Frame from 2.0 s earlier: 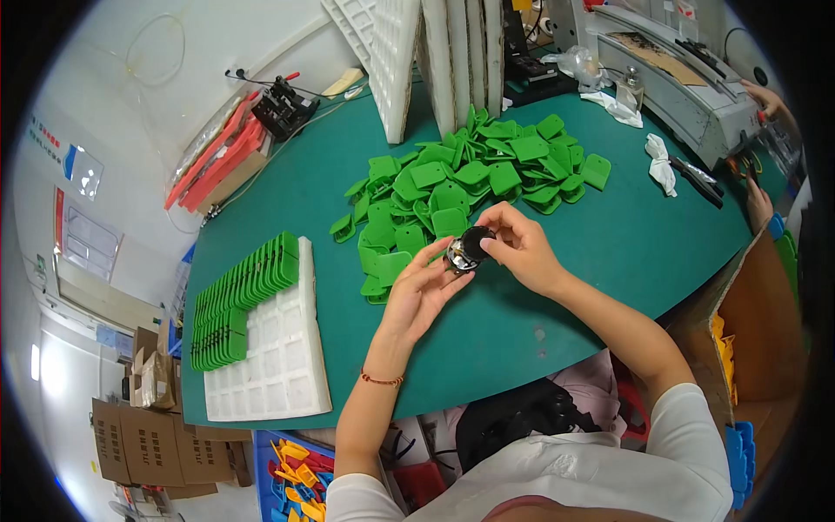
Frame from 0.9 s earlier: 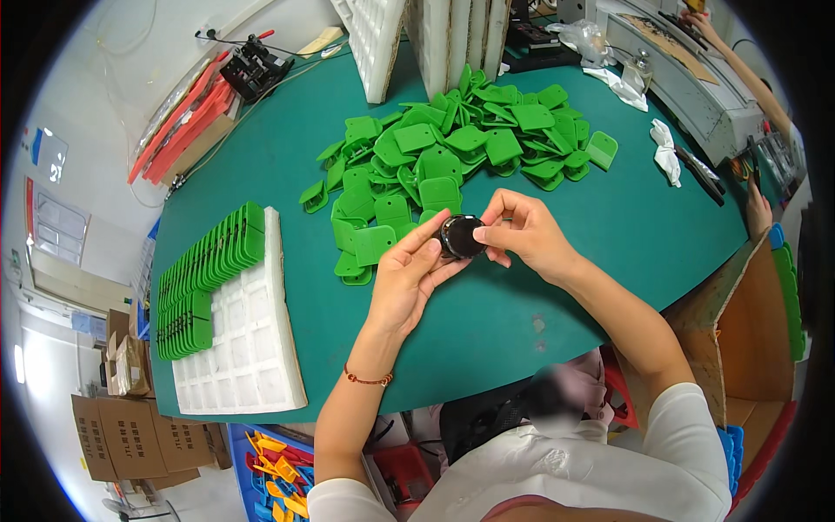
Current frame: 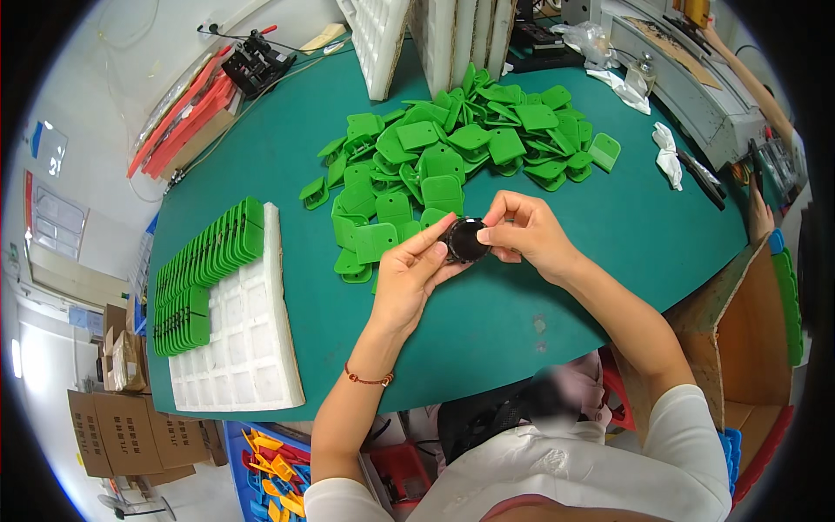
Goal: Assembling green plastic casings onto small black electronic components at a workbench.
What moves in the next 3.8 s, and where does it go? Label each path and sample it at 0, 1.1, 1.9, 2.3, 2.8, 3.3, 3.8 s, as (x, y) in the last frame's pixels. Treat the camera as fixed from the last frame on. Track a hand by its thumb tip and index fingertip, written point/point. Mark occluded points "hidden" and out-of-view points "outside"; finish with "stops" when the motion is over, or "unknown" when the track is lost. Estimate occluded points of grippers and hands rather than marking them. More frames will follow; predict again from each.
round black electronic component: (466, 240) (464, 241) (470, 243) (475, 245) (479, 252) (465, 247) (459, 241)
left hand: (445, 244)/(453, 220) (445, 247)/(451, 219) (465, 261)/(459, 220) (466, 265)/(464, 223) (469, 271)/(473, 235) (461, 260)/(454, 225) (453, 255)/(441, 231)
right hand: (481, 234)/(495, 230) (480, 237)/(494, 233) (472, 251)/(470, 232) (473, 254)/(477, 240) (476, 262)/(489, 246) (462, 278)/(473, 212) (468, 261)/(467, 231)

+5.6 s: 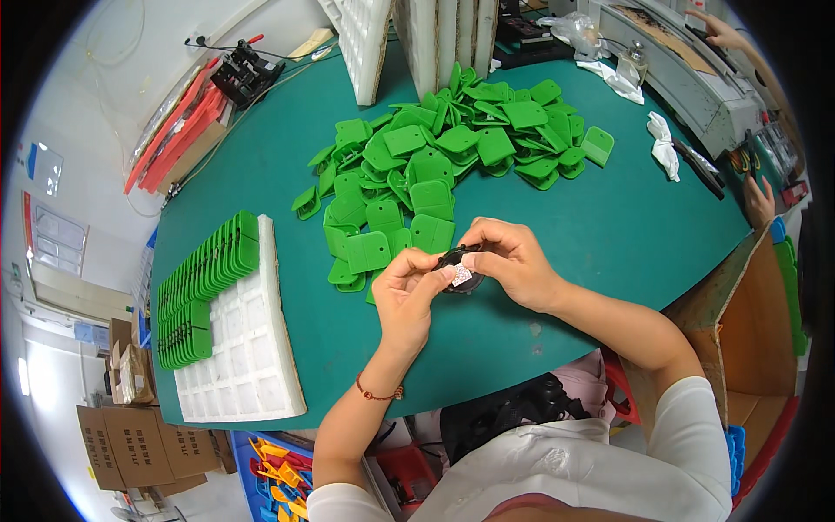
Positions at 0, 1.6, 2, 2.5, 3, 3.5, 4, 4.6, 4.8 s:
round black electronic component: (459, 269) (453, 256) (443, 251) (448, 255) (450, 255) (439, 249) (432, 245) (419, 241) (418, 238)
green plastic clip casing: (494, 145) (494, 145) (494, 145) (495, 150) (496, 150) (500, 155) (486, 171) (463, 227) (460, 211)
green plastic clip casing: hidden hidden hidden hidden hidden hidden (487, 200) (489, 245) (491, 249)
right hand: (468, 261)/(465, 257) (467, 255)/(462, 240) (509, 184)/(494, 150) (518, 174)/(502, 149) (520, 169)/(508, 151) (517, 167)/(507, 149) (496, 188)/(495, 167) (479, 242)/(462, 212) (483, 227)/(466, 195)

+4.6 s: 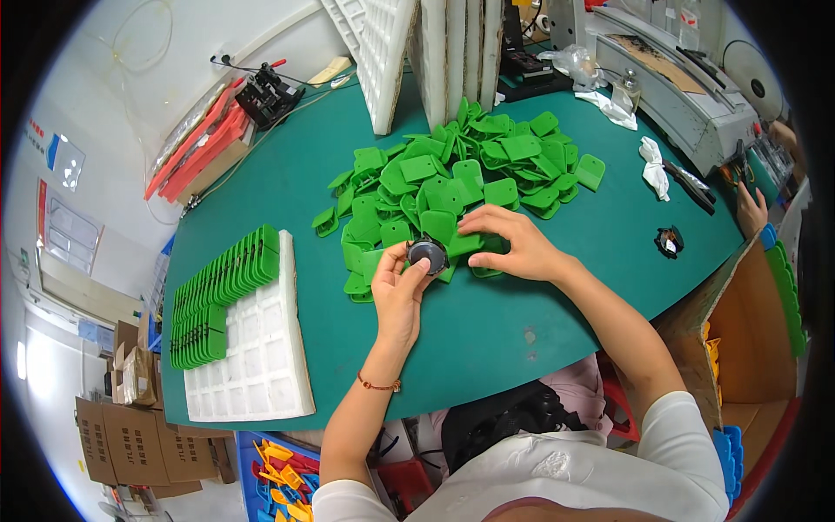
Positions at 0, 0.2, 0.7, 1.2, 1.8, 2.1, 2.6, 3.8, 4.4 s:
round black electronic component: (427, 257) (426, 255) (417, 251) (431, 256) (459, 274) (470, 289) (468, 295) hidden hidden
green plastic clip casing: (465, 243) (462, 229) (472, 237) (461, 258) (458, 306) (465, 316) (463, 322) (223, 327) hidden
green plastic clip casing: (488, 260) (489, 263) (489, 263) (489, 263) (491, 233) (479, 265) (478, 273) (224, 307) hidden
left hand: (423, 260)/(416, 246) (422, 260)/(415, 245) (415, 259)/(401, 241) (433, 265)/(422, 245) (467, 282)/(457, 253) (482, 302)/(464, 258) (485, 305)/(475, 271) (228, 319)/(208, 315) (230, 299)/(204, 285)
right hand: (480, 260)/(465, 232) (483, 246)/(469, 218) (486, 239)/(476, 215) (477, 265)/(461, 234) (489, 219)/(509, 236) (481, 234)/(487, 264) (478, 247)/(499, 270) (472, 235)/(463, 244) (457, 250)/(454, 252)

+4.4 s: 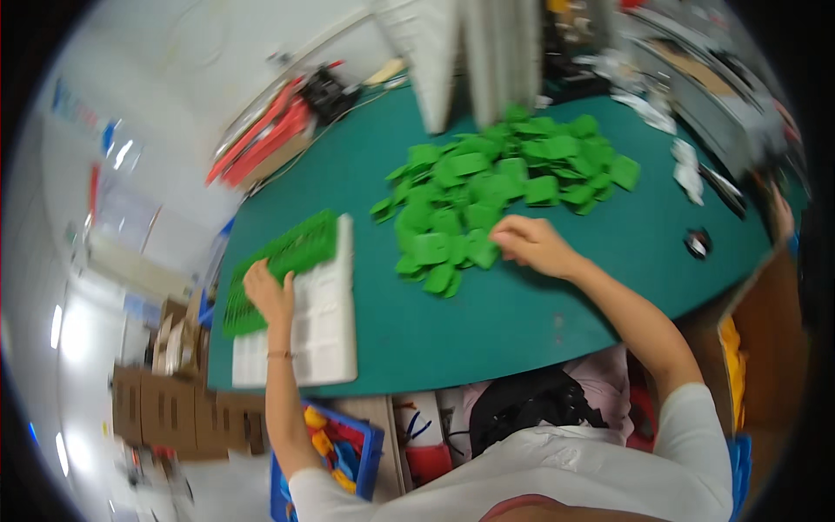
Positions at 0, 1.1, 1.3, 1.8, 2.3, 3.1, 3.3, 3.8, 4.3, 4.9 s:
round black electronic component: (698, 243) (670, 220) (577, 221) (491, 264) (490, 251) stops
left hand: (289, 274)/(266, 260) (661, 242)/(654, 195) (581, 257)/(569, 185) (499, 287)/(489, 253) (503, 280)/(489, 236) (483, 255)/(494, 229) stops
right hand: (498, 239)/(496, 242) (486, 245)/(483, 238) (516, 229)/(503, 226) (504, 245)/(512, 245) (511, 246)/(516, 242) stops

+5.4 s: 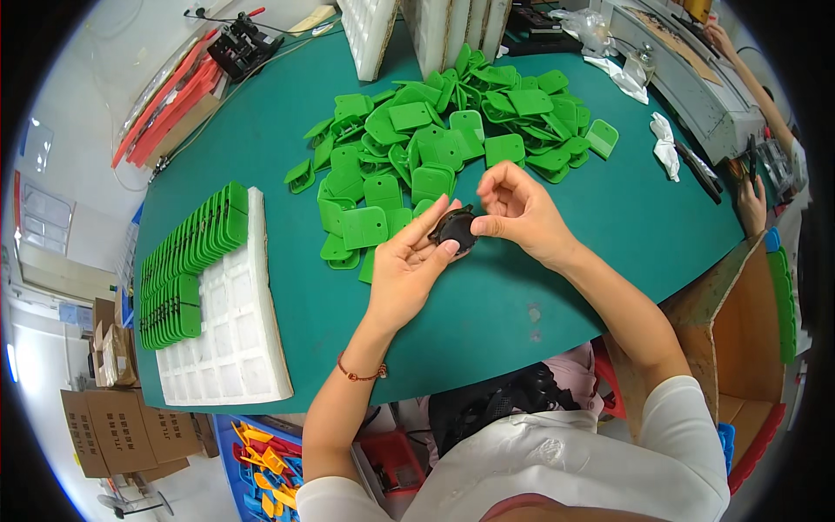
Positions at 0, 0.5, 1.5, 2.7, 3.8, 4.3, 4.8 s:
left hand: (455, 244)/(444, 194) (461, 258)/(448, 241) (457, 251)/(442, 233) (461, 251)/(448, 216) (446, 245)/(442, 232) (445, 246)/(442, 235) unknown
right hand: (476, 226)/(488, 203) (471, 245)/(470, 227) (460, 251)/(470, 217) (458, 254)/(469, 213) (468, 239)/(472, 233) stops

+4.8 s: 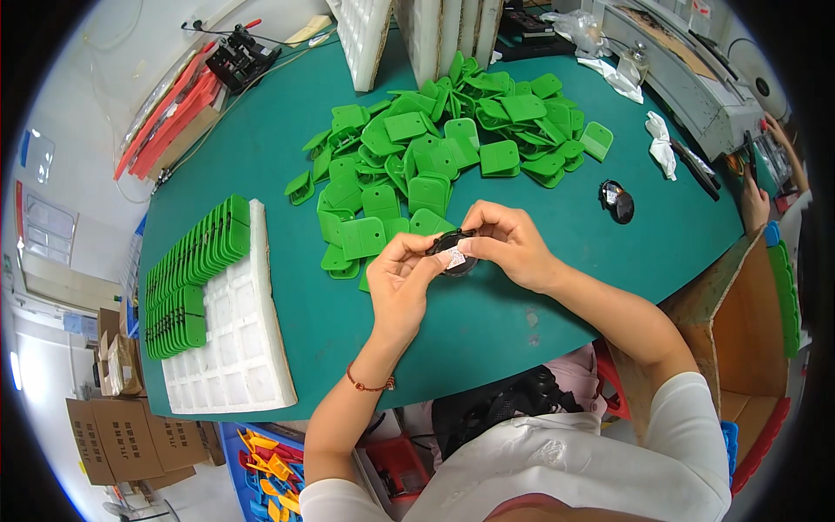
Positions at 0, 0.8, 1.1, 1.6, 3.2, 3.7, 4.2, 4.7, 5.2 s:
round black electronic component: (454, 252) (455, 251) (454, 252) (454, 251) (428, 230) (419, 225) (430, 228) (428, 227) (381, 227)
green plastic clip casing: (500, 158) (500, 158) (500, 158) (500, 158) (497, 158) (484, 203) (476, 214) (461, 225) (389, 263)
right hand: (463, 246)/(468, 242) (464, 243)/(469, 241) (463, 243)/(468, 241) (463, 245)/(468, 240) (507, 175)/(506, 147) (493, 179)/(484, 172) (485, 185)/(477, 179) (474, 196)/(467, 184) (447, 263)/(429, 228)

